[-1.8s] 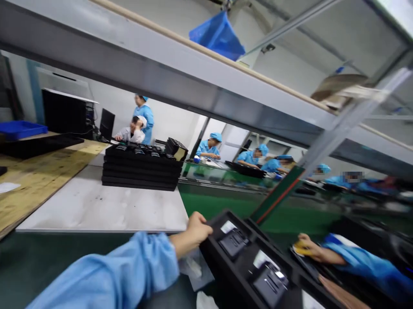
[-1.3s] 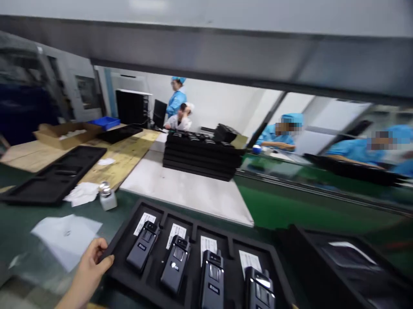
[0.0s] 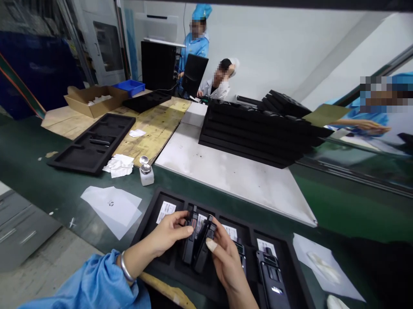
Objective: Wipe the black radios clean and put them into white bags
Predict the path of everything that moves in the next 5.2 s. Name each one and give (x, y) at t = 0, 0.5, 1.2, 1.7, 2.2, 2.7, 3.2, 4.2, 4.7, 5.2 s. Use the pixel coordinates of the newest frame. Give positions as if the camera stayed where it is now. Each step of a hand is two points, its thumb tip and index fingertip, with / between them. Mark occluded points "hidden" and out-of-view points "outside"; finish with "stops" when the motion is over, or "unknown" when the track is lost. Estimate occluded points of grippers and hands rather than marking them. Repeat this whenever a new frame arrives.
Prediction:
black radio: (190, 235) (200, 237) (205, 243) (197, 223) (197, 240) (196, 229) (185, 207) (172, 213) (174, 206) (174, 206)
black radio: (205, 245) (213, 239) (217, 247) (219, 233) (217, 247) (218, 237) (216, 234) (213, 229) (223, 224) (223, 224)
black radio: (239, 256) (239, 256) (239, 256) (239, 256) (239, 256) (239, 256) hidden hidden (244, 268) (248, 268)
black radio: (273, 282) (273, 282) (273, 282) (273, 282) (273, 282) (273, 282) (273, 282) (273, 282) (278, 275) (283, 286)
left hand: (194, 227)/(192, 214) (204, 228)/(202, 218) (194, 245)/(210, 223) (200, 233)/(202, 209) (200, 220)/(200, 224) (193, 211)/(198, 216) (184, 191)/(181, 194) (190, 205)/(191, 191) (255, 266)/(248, 227) (257, 256)/(240, 233)
right hand: (209, 237)/(211, 217) (214, 234)/(210, 218) (209, 258)/(218, 233) (216, 238)/(217, 222) (222, 229)/(210, 227) (217, 221)/(207, 222) unknown

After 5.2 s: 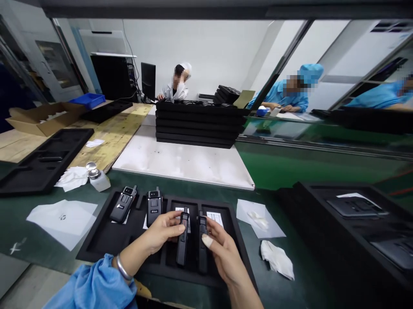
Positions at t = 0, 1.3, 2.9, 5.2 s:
black radio: (183, 239) (186, 246) (176, 205) hidden
black radio: (203, 243) (198, 250) (198, 214) hidden
left hand: (185, 225)/(184, 212) (182, 254)/(188, 225) (170, 193)/(170, 192) (121, 215)/(120, 218)
right hand: (205, 234)/(205, 218) (191, 263)/(198, 233) (209, 209)/(207, 208) unknown

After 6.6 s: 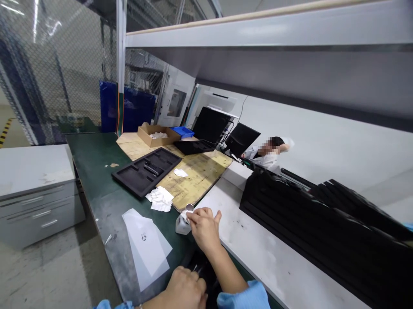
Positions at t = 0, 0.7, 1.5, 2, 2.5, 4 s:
black radio: (197, 270) (213, 272) (201, 293) (207, 303) (201, 295) (209, 272)
white wiping cloth: (191, 215) (295, 283) (230, 283) (242, 274) (229, 283) outside
left hand: (203, 299)/(198, 292) (215, 296)/(220, 248) outside/(197, 253) outside/(202, 257) outside/(199, 255) outside/(267, 285)
right hand: (189, 217)/(183, 218) (275, 271)/(268, 267) (234, 294)/(215, 282) (246, 291)/(224, 279) (239, 295)/(219, 284) outside

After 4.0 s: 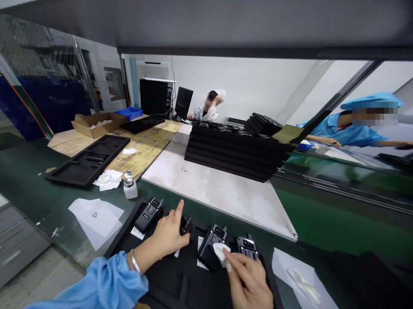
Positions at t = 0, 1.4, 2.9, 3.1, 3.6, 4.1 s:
black radio: (212, 245) (212, 245) (209, 268) (208, 260) (207, 237) (208, 243)
black radio: (247, 250) (247, 250) (247, 250) (247, 250) (247, 250) (257, 267)
white wiping cloth: (221, 251) (235, 244) (225, 252) (233, 244) (284, 298) outside
left hand: (186, 234)/(182, 200) (181, 228)/(175, 197) (205, 278)/(209, 234) (206, 272)/(208, 228) (246, 244)/(236, 210) (267, 273)/(260, 226)
right hand: (231, 265)/(223, 251) (243, 258)/(236, 245) (238, 258)/(219, 251) (249, 257)/(229, 249) outside/(286, 297) outside/(312, 305)

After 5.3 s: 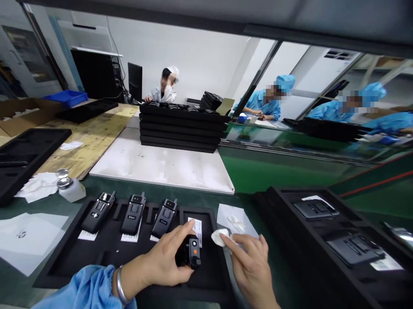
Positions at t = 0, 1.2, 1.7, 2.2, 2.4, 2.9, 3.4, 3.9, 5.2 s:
black radio: (192, 251) hidden hidden hidden hidden hidden (171, 217) stops
white wiping cloth: (220, 237) (156, 210) (109, 201) (113, 194) (97, 196) (119, 194) (135, 202) (129, 201) (174, 200)
left hand: (188, 262)/(191, 219) (100, 245)/(103, 224) (96, 257)/(101, 227) (97, 254)/(99, 224) (95, 252)/(97, 223) (94, 253)/(98, 225) (134, 263)/(136, 230) (123, 263)/(138, 232) (134, 259)/(145, 234)
right hand: (235, 244)/(220, 235) (163, 215)/(159, 209) (115, 198)/(103, 204) (118, 192)/(109, 194) (103, 191)/(96, 197) (127, 193)/(120, 194) (141, 202)/(129, 206) (140, 199)/(131, 201) (183, 202)/(173, 202)

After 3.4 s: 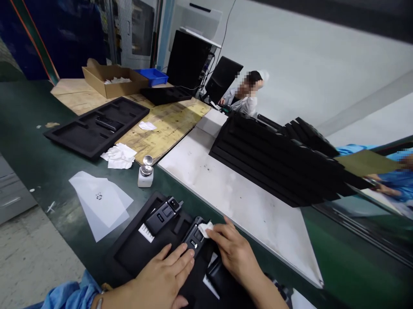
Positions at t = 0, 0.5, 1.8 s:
white wiping cloth: (206, 228) (198, 222) (258, 260)
left hand: (184, 298)/(196, 261) (170, 285)/(194, 262) (187, 295)/(207, 275)
right hand: (214, 233)/(198, 229) (214, 229)/(200, 223) (275, 275)/(256, 262)

